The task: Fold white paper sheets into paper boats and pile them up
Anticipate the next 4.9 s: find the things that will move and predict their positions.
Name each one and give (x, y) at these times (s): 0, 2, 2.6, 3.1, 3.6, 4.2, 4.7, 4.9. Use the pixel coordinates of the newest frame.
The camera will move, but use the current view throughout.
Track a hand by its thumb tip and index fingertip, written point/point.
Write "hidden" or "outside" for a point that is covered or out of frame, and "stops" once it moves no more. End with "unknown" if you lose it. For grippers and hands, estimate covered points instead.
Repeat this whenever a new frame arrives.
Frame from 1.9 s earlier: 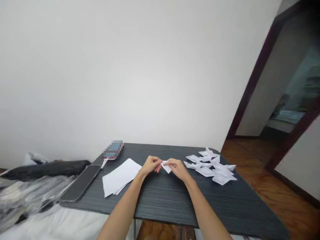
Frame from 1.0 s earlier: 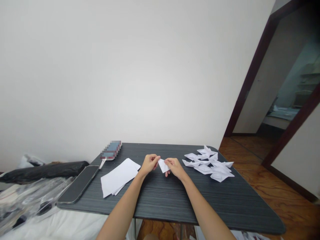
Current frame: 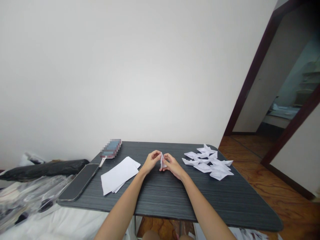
left hand: (162, 155)/(162, 156) (163, 164)/(165, 164) (159, 160)/(159, 162) (157, 160)/(160, 159) (158, 160)/(161, 161) (156, 159)/(159, 158) (161, 162)/(160, 159) (160, 160)/(160, 158)
right hand: (163, 159)/(163, 159) (165, 166)/(161, 163) (166, 161)/(165, 162) (168, 161)/(164, 161) (169, 162)/(166, 163) (172, 160)/(167, 159) (166, 161)/(167, 159) (168, 160)/(167, 160)

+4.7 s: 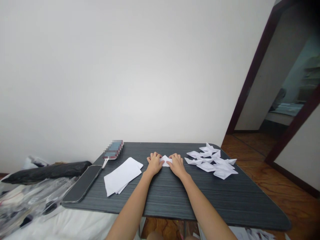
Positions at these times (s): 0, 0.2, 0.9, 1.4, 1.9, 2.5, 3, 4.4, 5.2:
folded white paper: (166, 161) (166, 160) (165, 158) (167, 159) (166, 159) (164, 157) (164, 154) (166, 159) (166, 154)
left hand: (163, 161)/(162, 158) (162, 159)/(162, 158) (159, 158)/(161, 157) (159, 159)/(164, 159) (157, 161)/(159, 163) (158, 159)/(159, 157) (158, 152)/(161, 155) stops
right hand: (169, 161)/(169, 159) (171, 160)/(170, 159) (171, 159)/(169, 159) (171, 160)/(170, 158) (177, 160)/(172, 159) (169, 159)/(169, 158) (168, 158)/(168, 157) (173, 157)/(170, 155) (173, 155)/(172, 154)

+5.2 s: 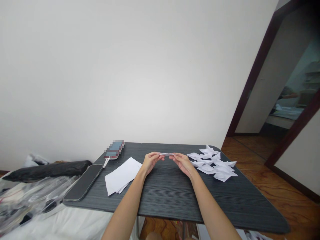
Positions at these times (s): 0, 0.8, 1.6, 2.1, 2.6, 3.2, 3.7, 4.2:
left hand: (159, 155)/(161, 154) (158, 162)/(160, 164) (161, 165)/(161, 166) (163, 163)/(161, 164) (167, 159)/(166, 156) (166, 158)/(169, 155) stops
right hand: (174, 156)/(172, 155) (174, 163)/(171, 163) (172, 169)/(170, 165) (172, 165)/(170, 159) (173, 157)/(172, 159) (171, 159)/(169, 159) (172, 156)/(168, 158) (172, 155)/(170, 154)

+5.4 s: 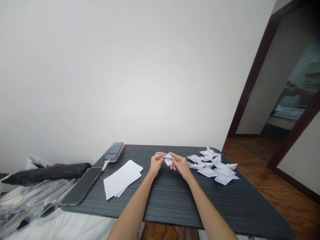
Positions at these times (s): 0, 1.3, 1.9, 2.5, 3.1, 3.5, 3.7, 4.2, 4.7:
folded white paper: (169, 159) (166, 165) (166, 162) (167, 165) (169, 167) (169, 164) (170, 165) stops
left hand: (165, 157)/(167, 155) (167, 158)/(168, 159) (165, 156)/(166, 157) (166, 157)/(167, 159) (171, 164)/(171, 165) (171, 166)/(170, 157) (169, 170)/(171, 162) (167, 166)/(169, 167) (165, 166)/(166, 167)
right hand: (172, 158)/(169, 152) (168, 163)/(166, 162) (170, 162)/(167, 161) (171, 161)/(168, 163) (171, 160)/(170, 163) (172, 161)/(171, 158) (172, 162)/(172, 158) (174, 168)/(170, 166) (173, 165)/(171, 166)

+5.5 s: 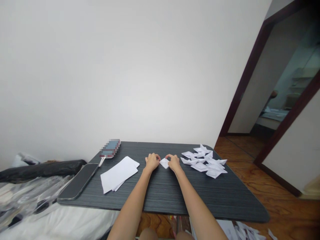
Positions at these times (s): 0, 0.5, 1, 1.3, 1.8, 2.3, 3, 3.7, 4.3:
right hand: (171, 163)/(166, 159) (170, 162)/(167, 159) (169, 161)/(166, 161) (165, 163)/(166, 161) (166, 162)/(166, 160) (166, 160)/(164, 160) (166, 159)/(164, 162) (166, 160)/(165, 158) (168, 156)/(167, 158)

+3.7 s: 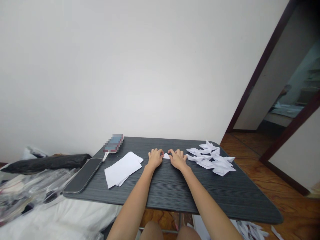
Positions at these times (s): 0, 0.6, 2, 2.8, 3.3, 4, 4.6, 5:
left hand: (163, 155)/(163, 155) (167, 154)/(167, 155) (166, 151)/(168, 148) (171, 156)/(170, 158) (170, 155)/(171, 156) (169, 154)/(169, 153) (166, 151)/(170, 151) (168, 154)/(171, 151)
right hand: (170, 156)/(169, 153) (172, 152)/(171, 153) (171, 151)/(168, 149) (170, 151)/(169, 152) (172, 149)/(170, 153) (170, 152)/(167, 153) (172, 149)/(169, 150) (170, 152)/(168, 148)

